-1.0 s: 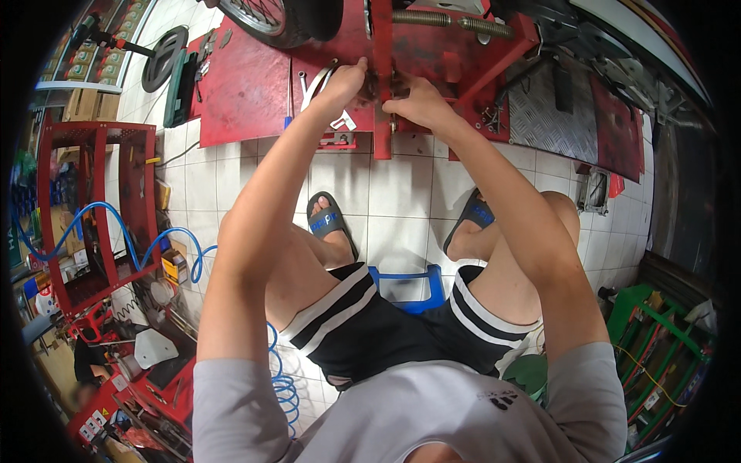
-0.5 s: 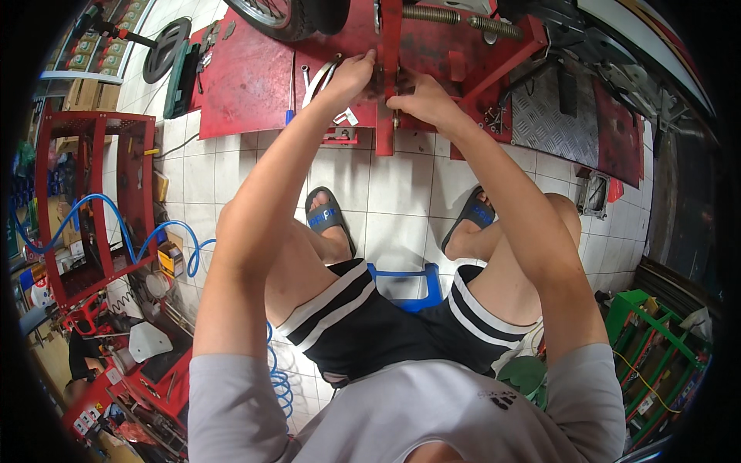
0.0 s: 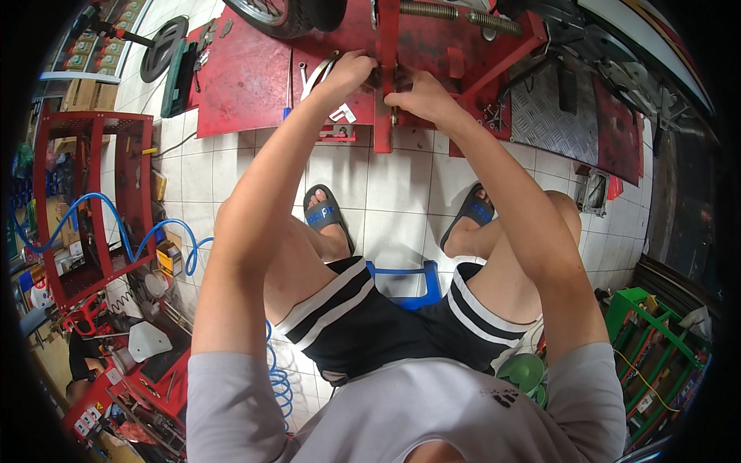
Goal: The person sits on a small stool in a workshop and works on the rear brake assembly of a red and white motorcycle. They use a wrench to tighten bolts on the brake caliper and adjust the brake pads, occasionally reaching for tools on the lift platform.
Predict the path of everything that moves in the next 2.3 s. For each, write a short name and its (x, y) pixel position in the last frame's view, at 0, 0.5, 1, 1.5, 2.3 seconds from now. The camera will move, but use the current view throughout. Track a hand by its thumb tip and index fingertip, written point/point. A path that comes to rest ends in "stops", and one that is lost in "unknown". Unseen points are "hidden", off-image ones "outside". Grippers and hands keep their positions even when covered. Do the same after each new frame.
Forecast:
small dark metal brake part: (384, 76) (389, 78) (386, 75) (385, 74) (412, 110)
left hand: (377, 57)/(386, 67) (380, 59)/(391, 72) (376, 58)/(391, 63) (376, 54)/(386, 62) (427, 111)/(416, 101)
right hand: (393, 99)/(391, 76) (393, 97)/(390, 76) (391, 93)/(388, 76) (403, 78)/(392, 74) (418, 79)/(400, 97)

